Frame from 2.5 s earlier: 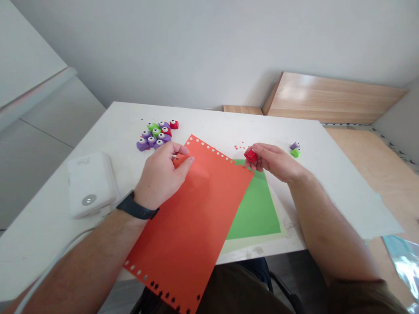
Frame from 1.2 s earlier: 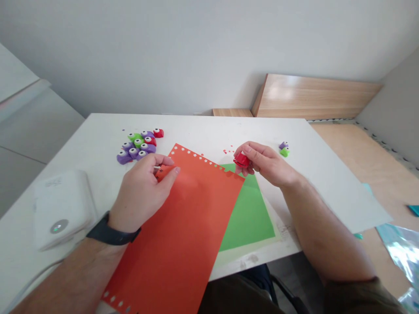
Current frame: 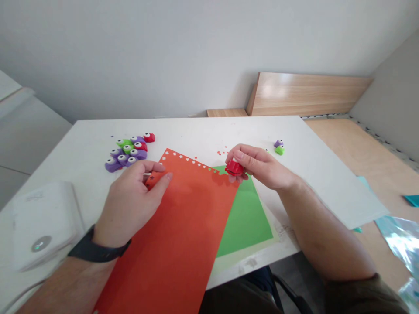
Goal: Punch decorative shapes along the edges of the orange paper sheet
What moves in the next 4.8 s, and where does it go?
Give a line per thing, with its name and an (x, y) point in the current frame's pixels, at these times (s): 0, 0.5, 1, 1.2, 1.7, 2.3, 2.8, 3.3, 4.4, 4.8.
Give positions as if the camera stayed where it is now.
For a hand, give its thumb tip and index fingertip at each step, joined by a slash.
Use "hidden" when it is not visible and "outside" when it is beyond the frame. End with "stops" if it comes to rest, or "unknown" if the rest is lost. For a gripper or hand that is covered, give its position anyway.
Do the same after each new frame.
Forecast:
orange paper sheet: (168, 241) (165, 226) (155, 217) (155, 219) (160, 218) (162, 225) (166, 233) (164, 238) stops
red craft punch: (234, 167) (239, 149) (236, 147) (228, 167) (239, 146) (234, 152) (236, 156) (235, 160) (234, 165) (233, 166)
left hand: (171, 176)/(162, 171) (152, 169)/(141, 164) (134, 166)/(118, 161) (136, 165)/(121, 161) (140, 165)/(125, 160) (144, 167)/(133, 162) (156, 170)/(145, 166) (163, 172)/(153, 169) (166, 174)/(156, 170) (166, 174)/(157, 170)
right hand: (235, 153)/(232, 168) (242, 140)/(241, 146) (233, 153)/(236, 143) (227, 171)/(227, 162) (232, 158)/(232, 150) (242, 146)/(230, 145) (244, 146)/(227, 152) (245, 150)/(225, 156) (243, 154)/(221, 160) (244, 156)/(220, 162)

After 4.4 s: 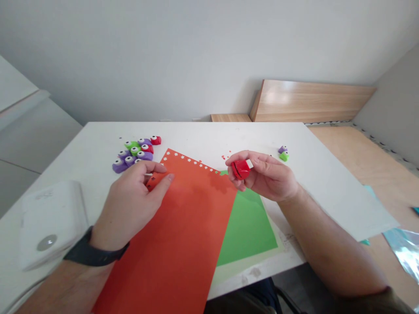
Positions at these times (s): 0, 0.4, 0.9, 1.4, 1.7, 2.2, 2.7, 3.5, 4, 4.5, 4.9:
red craft punch: (242, 169) (241, 170) (240, 169) (236, 166) (236, 165) (234, 172) (237, 170) (233, 175) stops
right hand: (252, 159)/(229, 163) (252, 160)/(228, 165) (250, 158)/(228, 165) (243, 156)/(231, 160) (235, 167)/(232, 161) (232, 176)/(228, 169) (235, 177)/(232, 168) (232, 182)/(229, 173) (230, 184)/(227, 175) stops

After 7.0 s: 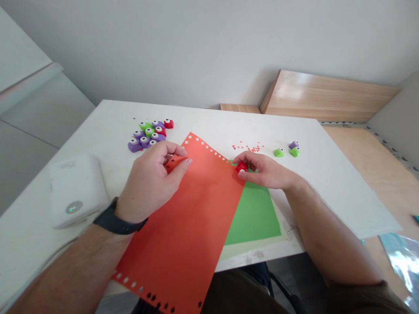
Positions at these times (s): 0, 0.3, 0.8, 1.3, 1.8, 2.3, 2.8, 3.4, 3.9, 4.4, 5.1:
left hand: (187, 162)/(183, 155) (188, 162)/(184, 156) (189, 162)/(184, 156) (188, 163)/(184, 156) (187, 163)/(184, 157) (185, 162)/(182, 156) (186, 161)/(180, 154) (186, 159)/(179, 147) (214, 172)/(214, 158) (238, 177)/(230, 180) (238, 172)/(231, 173)
right hand: (241, 175)/(235, 165) (240, 173)/(235, 164) (239, 173)/(236, 163) (238, 175)/(236, 166) (239, 175)/(241, 167) (237, 173)/(245, 167) (239, 173)/(247, 167) (238, 172)/(248, 166) (236, 172)/(247, 167) stops

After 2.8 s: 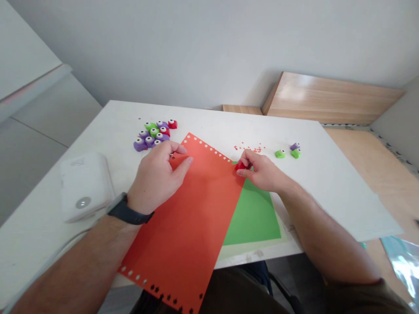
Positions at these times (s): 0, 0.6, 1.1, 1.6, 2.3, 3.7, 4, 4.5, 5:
orange paper sheet: (185, 219) (187, 220) (190, 223) (190, 223) (191, 217) (186, 227) stops
red craft punch: (241, 167) (241, 166) (241, 167) (239, 168) (239, 166) (246, 154) (245, 156) (242, 158) (242, 159)
left hand: (189, 160)/(183, 154) (190, 158)/(183, 146) (216, 171)/(217, 157) (239, 177)/(231, 180) (239, 171)/(233, 173) (220, 169)/(217, 164) (218, 171)/(217, 167) (223, 174)/(220, 168) (223, 176)/(220, 170)
right hand: (240, 172)/(248, 167) (239, 172)/(249, 166) (237, 172)/(248, 167) (239, 172)/(248, 168) (238, 170)/(246, 169) (243, 156)/(253, 157) (245, 150)/(250, 154) (245, 149)/(246, 156) (246, 148)/(246, 156)

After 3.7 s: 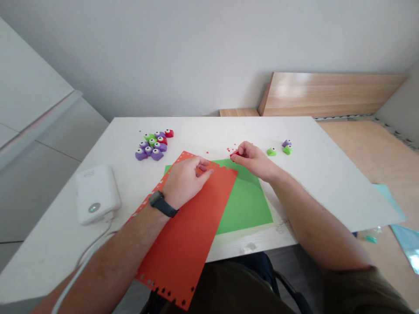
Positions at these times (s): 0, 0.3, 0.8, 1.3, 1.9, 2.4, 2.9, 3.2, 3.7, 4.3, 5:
red craft punch: (234, 154) (232, 156) (228, 158) (228, 158) (233, 154) (237, 155) (240, 151) (239, 155) (243, 156) (246, 152) (254, 146)
left hand: (211, 170)/(209, 166) (209, 172)/(209, 169) (214, 174)/(211, 169) (214, 176)/(212, 171) (214, 177)/(212, 173) (213, 178)/(212, 176) (211, 177)/(209, 176) (210, 176)/(208, 175) (210, 177)/(209, 176) (210, 176)/(207, 176) (204, 174)/(201, 170)
right hand: (232, 156)/(242, 156) (232, 150)/(238, 154) (230, 150)/(232, 156) (231, 149)/(233, 156) (233, 155)/(235, 153) (237, 155)/(236, 152) (242, 144)/(239, 148) (239, 148)/(238, 152) (242, 147)/(238, 156) (243, 158)/(242, 153) (247, 148)/(250, 145)

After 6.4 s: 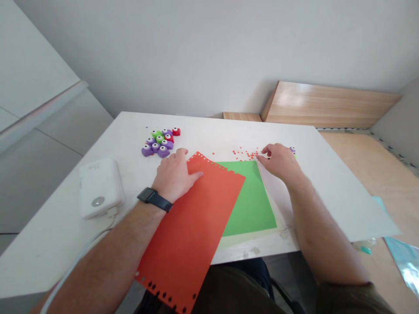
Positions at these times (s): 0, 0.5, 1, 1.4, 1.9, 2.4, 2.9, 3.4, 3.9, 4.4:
orange paper sheet: (188, 226) (183, 224) (180, 226) (189, 224) (196, 225) (196, 225) (197, 225) (199, 227) (199, 229) (198, 230)
purple craft punch: (164, 152) (164, 152) (164, 152) (164, 152) (164, 152) (164, 152) (164, 152) (164, 152) (164, 152) (173, 150)
left hand: (201, 171)/(189, 154) (192, 163)/(182, 169) (185, 163)/(180, 169) (183, 163)/(180, 169) (180, 163)/(180, 169) (182, 166)/(182, 170) (182, 166)/(181, 170) (183, 167)/(182, 171) stops
right hand: (260, 157)/(264, 154) (264, 160)/(264, 157) (257, 150)/(259, 147) (253, 151)/(253, 148) (247, 157)/(243, 154) (241, 167)/(231, 159) (241, 165)/(232, 158) (222, 158)/(218, 153) (162, 154)/(160, 148) (170, 156)/(169, 150)

